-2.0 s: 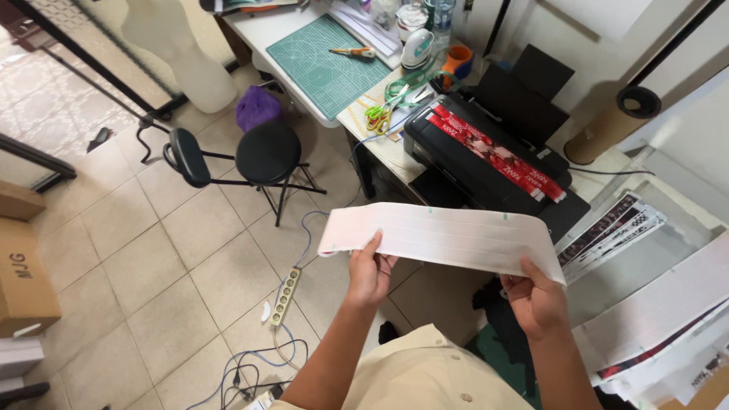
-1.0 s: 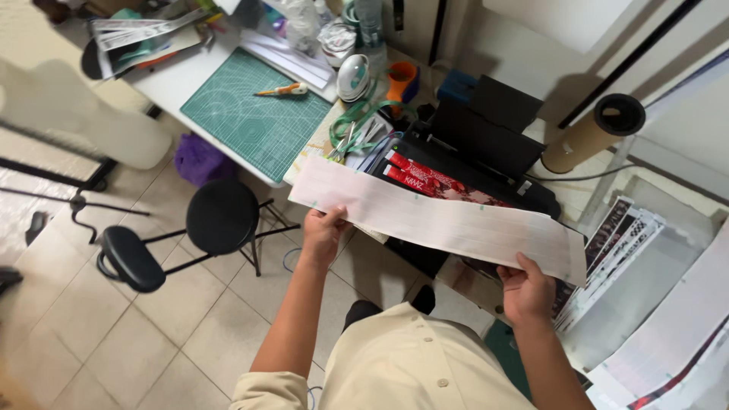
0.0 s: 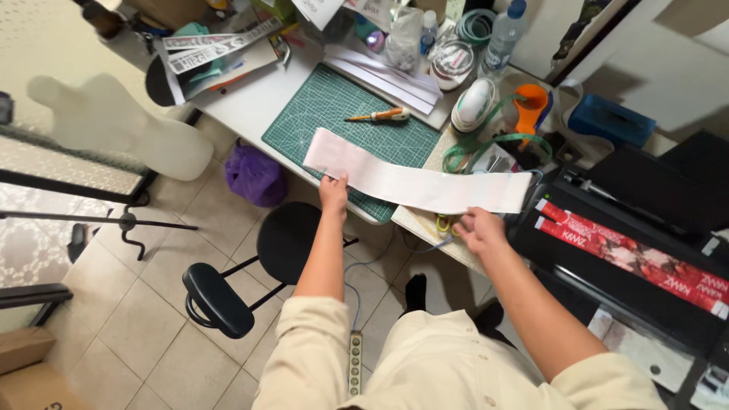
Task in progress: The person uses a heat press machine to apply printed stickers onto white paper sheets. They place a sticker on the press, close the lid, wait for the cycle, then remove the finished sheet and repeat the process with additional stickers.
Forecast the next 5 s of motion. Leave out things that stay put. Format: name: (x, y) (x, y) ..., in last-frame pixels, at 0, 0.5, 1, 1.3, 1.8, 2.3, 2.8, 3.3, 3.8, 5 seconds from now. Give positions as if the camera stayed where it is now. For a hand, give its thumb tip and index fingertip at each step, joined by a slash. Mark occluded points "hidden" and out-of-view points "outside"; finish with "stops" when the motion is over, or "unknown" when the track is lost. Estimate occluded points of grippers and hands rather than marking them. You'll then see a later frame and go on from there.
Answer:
long pale pink paper strip bundle: outside outside outside outside outside outside outside outside outside (423, 227)
left hand: (348, 167)/(342, 163) (357, 192)/(337, 184) (616, 311)/(616, 306) (681, 378)/(674, 370) outside outside outside outside outside (331, 247)/(326, 238)
right hand: (468, 206)/(471, 202) (487, 251)/(484, 246) outside/(665, 400) outside outside outside outside outside outside (464, 222)/(462, 218)

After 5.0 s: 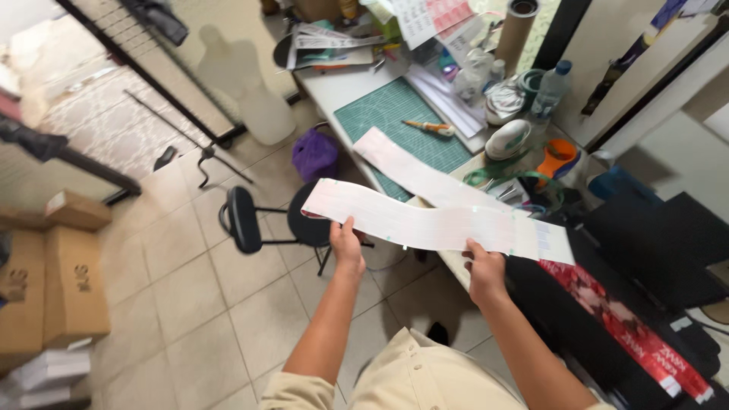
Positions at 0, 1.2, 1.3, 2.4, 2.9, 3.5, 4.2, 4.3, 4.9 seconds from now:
long pale pink paper strip bundle: (433, 228) (433, 184) stops
left hand: (351, 215)/(350, 208) (402, 203)/(399, 200) (411, 222)/(411, 219) outside outside outside outside outside outside
right hand: (471, 241)/(471, 239) (474, 278)/(484, 274) (483, 303)/(493, 299) outside outside outside outside outside outside

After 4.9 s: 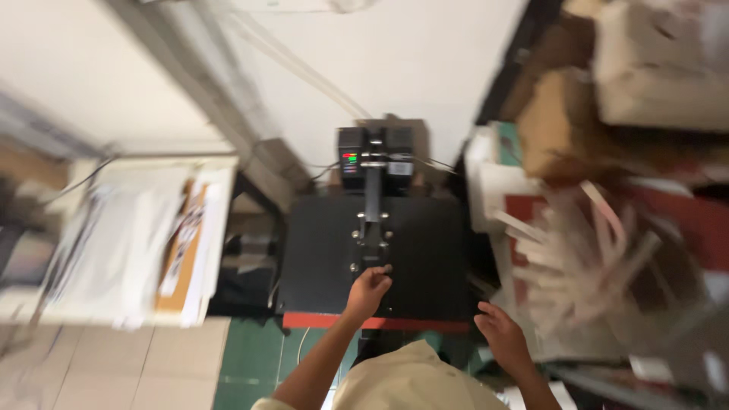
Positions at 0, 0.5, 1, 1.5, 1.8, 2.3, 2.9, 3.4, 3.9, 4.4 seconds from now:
left hand: (389, 281)/(385, 271) (357, 333)/(353, 329) (356, 301)/(351, 294) (318, 307)/(316, 298) (302, 304)/(300, 297) (243, 346)/(241, 344) (268, 318)/(270, 317) (339, 303)/(338, 296) (362, 340)/(361, 331) (321, 340)/(318, 328)
right hand: (478, 318)/(481, 305) (435, 291)/(430, 276) (415, 306)/(415, 293) (370, 311)/(376, 300) (342, 310)/(345, 295) (293, 319)/(287, 303) (340, 294)/(339, 287) (401, 319)/(407, 315) (405, 355)/(411, 346) (402, 352)/(409, 339)

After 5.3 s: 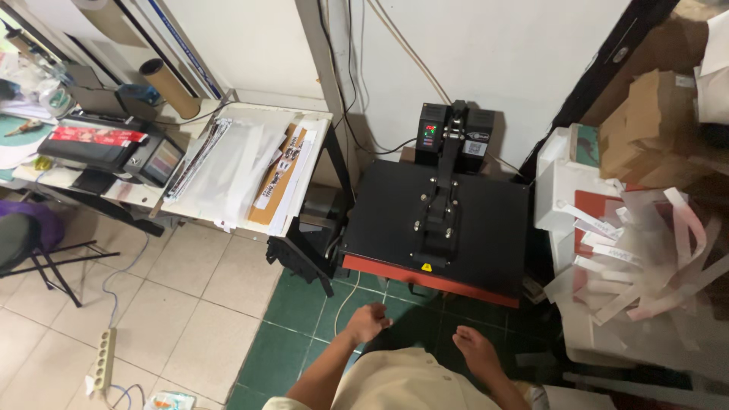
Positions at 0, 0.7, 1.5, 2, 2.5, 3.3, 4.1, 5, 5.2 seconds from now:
left hand: (392, 321)/(385, 312) (389, 327)/(382, 320) (396, 314)/(388, 305) (399, 312)/(393, 304) (393, 319)/(386, 310) (397, 316)/(391, 308) (425, 286)/(433, 263) (440, 284)/(436, 286) (441, 281)/(435, 282)
right hand: (452, 332)/(455, 325) (455, 334)/(458, 326) (459, 330)/(463, 322) (461, 331)/(467, 324) (451, 332)/(455, 324) (455, 333)/(458, 325) (440, 263)/(455, 264) (447, 256)/(441, 264) (446, 251)/(440, 261)

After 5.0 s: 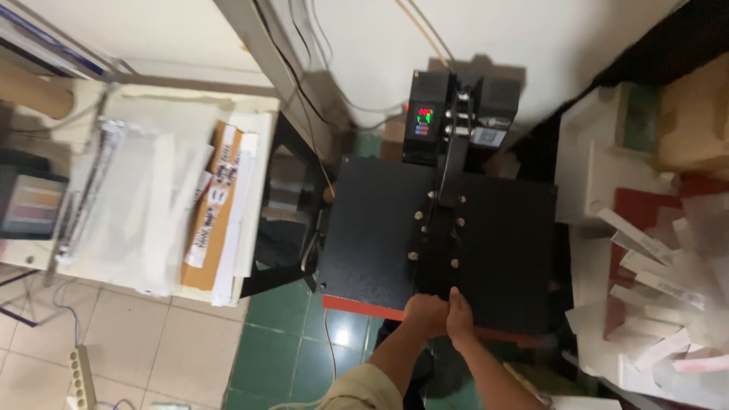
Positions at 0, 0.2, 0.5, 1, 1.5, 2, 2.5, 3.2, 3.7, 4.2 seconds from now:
black heat press lid with handle: (439, 243) (437, 241) (435, 243) (439, 238) (451, 230) stops
red heat press sliding tray: (401, 314) (401, 314) (401, 314) (401, 314) (401, 314) (401, 314) (427, 303) (423, 310) (425, 327) (425, 327)
left hand: (447, 319)/(440, 317) (449, 318)/(440, 314) (450, 322)/(439, 318) (474, 309)/(472, 289) (519, 180)/(540, 128) (550, 191)/(552, 127) (432, 352)/(428, 327) (435, 409)/(422, 363) (398, 363)/(393, 352) (359, 284)/(363, 278)
right hand: (454, 284)/(445, 285) (454, 281)/(445, 283) (455, 276)/(444, 286) (485, 262)/(467, 260) (512, 286)/(523, 251) (472, 383)/(475, 362) (483, 407)/(487, 391) outside/(488, 401) (466, 406)/(473, 392) outside

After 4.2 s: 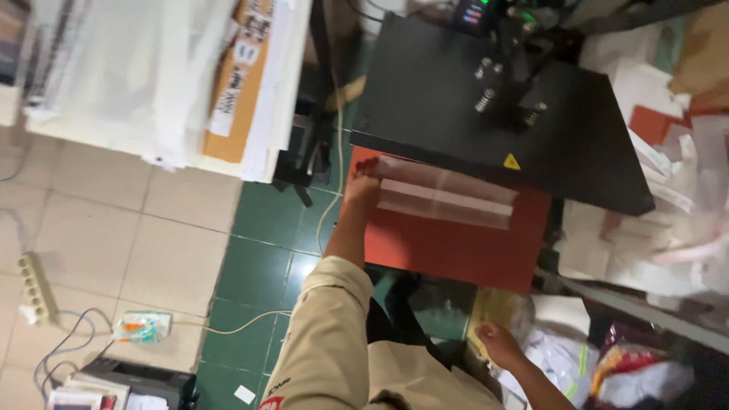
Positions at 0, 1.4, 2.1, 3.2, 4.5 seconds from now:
narrow white transfer paper strip: (445, 197) (511, 285) (653, 254) (605, 241) hidden
left hand: (377, 182)/(379, 178) (479, 303)/(490, 296) (721, 288)/outside (540, 266)/(535, 244) (373, 180)/(374, 178)
right hand: (471, 327)/(476, 322) (495, 309)/(504, 300) (679, 260)/(683, 251) (628, 236)/(631, 238) (433, 291)/(432, 279)

